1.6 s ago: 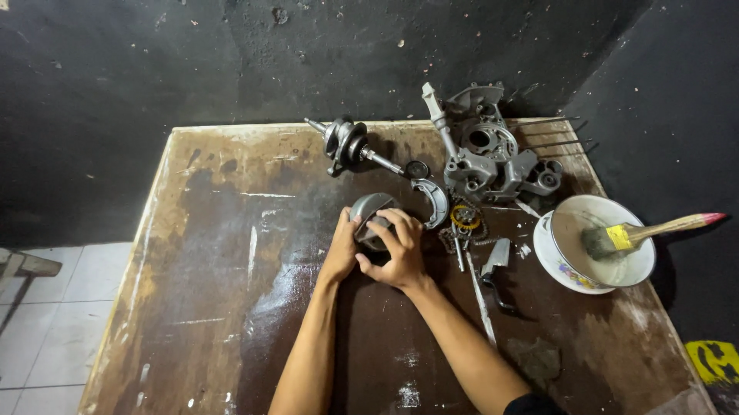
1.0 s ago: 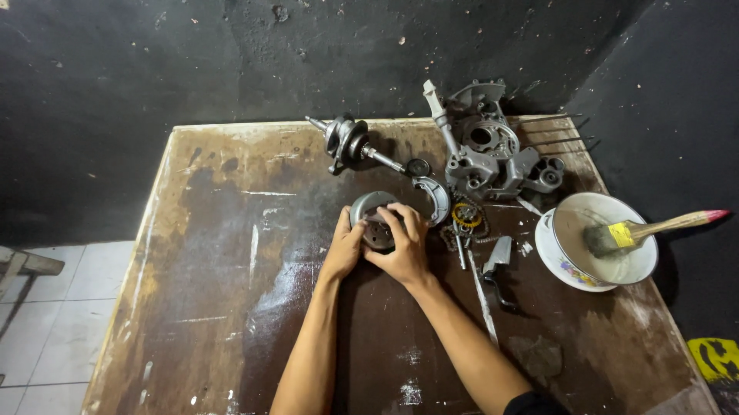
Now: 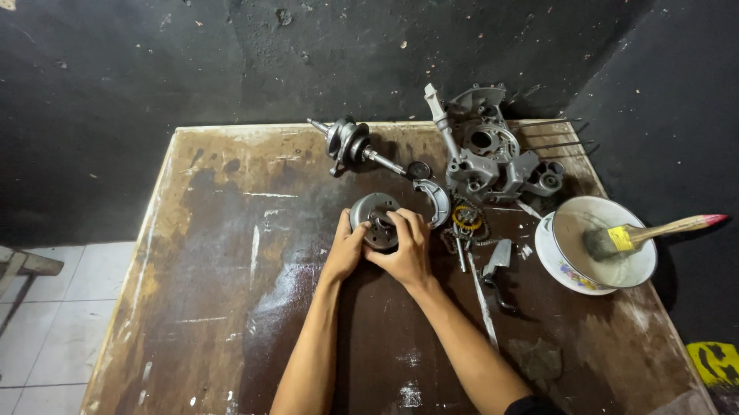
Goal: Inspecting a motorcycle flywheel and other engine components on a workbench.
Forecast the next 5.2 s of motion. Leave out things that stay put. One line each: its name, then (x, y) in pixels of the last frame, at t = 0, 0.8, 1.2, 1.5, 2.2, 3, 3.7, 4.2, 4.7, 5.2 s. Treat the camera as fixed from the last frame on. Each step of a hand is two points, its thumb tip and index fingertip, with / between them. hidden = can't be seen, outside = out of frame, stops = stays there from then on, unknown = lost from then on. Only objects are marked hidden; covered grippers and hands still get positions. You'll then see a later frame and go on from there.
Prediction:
left hand: (367, 222)/(367, 214) (365, 223)/(366, 214) (363, 226)/(366, 215) (374, 241)/(368, 212) (375, 242)/(366, 211) (378, 241)/(367, 210) (360, 225)/(366, 211) (360, 222)/(365, 210) (358, 215)/(361, 208) (372, 219)/(380, 212)
right hand: (369, 245)/(389, 213) (367, 245)/(383, 214) (366, 247)/(372, 218) (367, 249)/(373, 226) (365, 249)/(373, 220) (365, 244)/(385, 210) (367, 255)/(372, 229) (366, 247)/(374, 215) (372, 242)/(381, 218) (389, 238)/(397, 215)

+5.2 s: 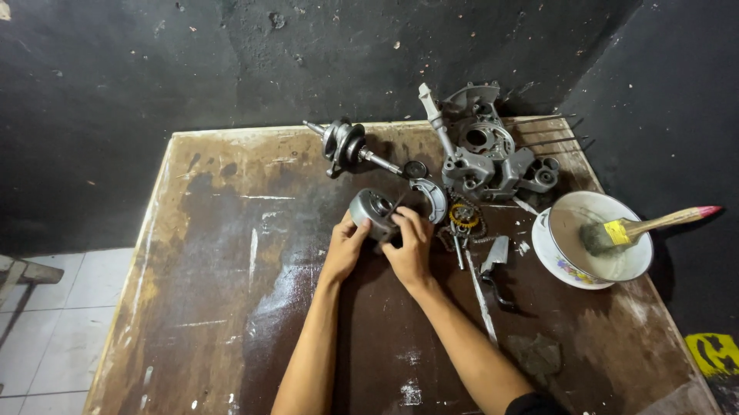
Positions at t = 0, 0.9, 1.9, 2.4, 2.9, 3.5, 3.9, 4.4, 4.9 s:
small dark piece of sandpaper: (395, 219) (391, 229) (379, 228) (386, 230) (391, 227) (390, 225) (388, 223) (391, 221) (395, 220)
left hand: (368, 220)/(377, 214) (362, 216)/(367, 204) (354, 211)/(367, 209) (353, 212)/(367, 211) (355, 211)/(368, 210) (372, 222)/(368, 205) (380, 238)/(363, 203) (383, 239)/(365, 202) (380, 229)/(366, 203)
right hand: (386, 240)/(393, 217) (372, 245)/(393, 212) (363, 251)/(380, 222) (364, 242)/(384, 216) (374, 235)/(393, 212) (379, 231)/(392, 212) (384, 233)/(384, 221) (383, 229)/(386, 220) (392, 220)/(397, 209)

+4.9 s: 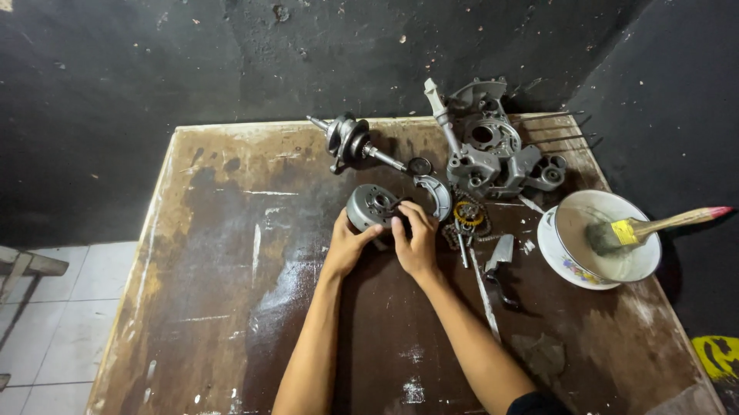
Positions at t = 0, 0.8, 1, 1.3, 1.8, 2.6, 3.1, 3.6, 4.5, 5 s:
right hand: (395, 217)/(400, 207) (384, 234)/(389, 215) (389, 220)/(400, 203) (392, 224)/(397, 206) (384, 227)/(392, 212) (378, 235)/(387, 216) (384, 229)/(394, 212) (381, 228)/(397, 206) (384, 230)/(392, 211) (383, 235)/(391, 217)

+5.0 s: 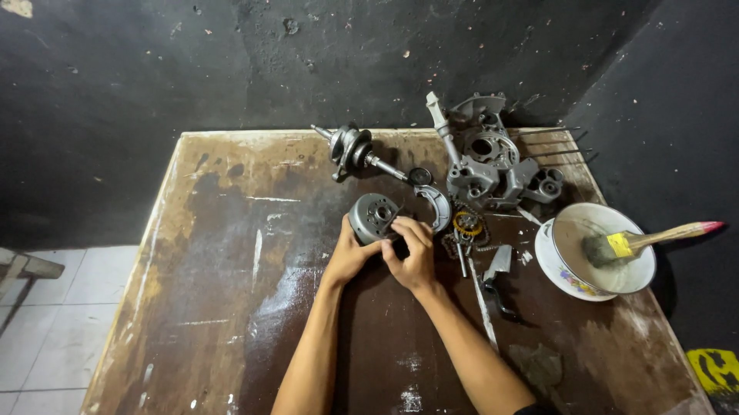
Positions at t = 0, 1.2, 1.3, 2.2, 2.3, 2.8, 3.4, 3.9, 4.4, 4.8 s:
right hand: (385, 242)/(393, 224) (380, 241)/(394, 216) (384, 238)/(396, 219) (386, 235)/(393, 223) (387, 230)/(397, 217) (384, 239)/(389, 228) (383, 243)/(389, 226) (393, 226)/(400, 214) (389, 229)/(398, 213) (389, 232)/(395, 219)

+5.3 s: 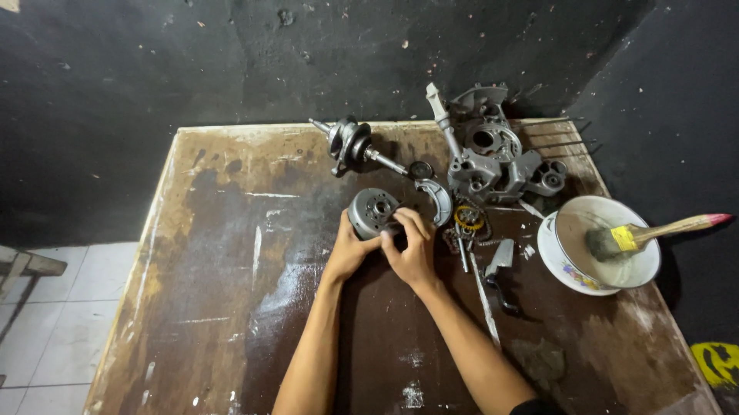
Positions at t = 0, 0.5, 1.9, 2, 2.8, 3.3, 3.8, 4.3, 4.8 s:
right hand: (385, 233)/(395, 215) (385, 235)/(395, 218) (383, 234)/(389, 220) (387, 228)/(397, 213) (379, 239)/(383, 224) (384, 233)/(392, 220) (392, 227)/(396, 215) (383, 244)/(386, 229) (391, 232)/(393, 226)

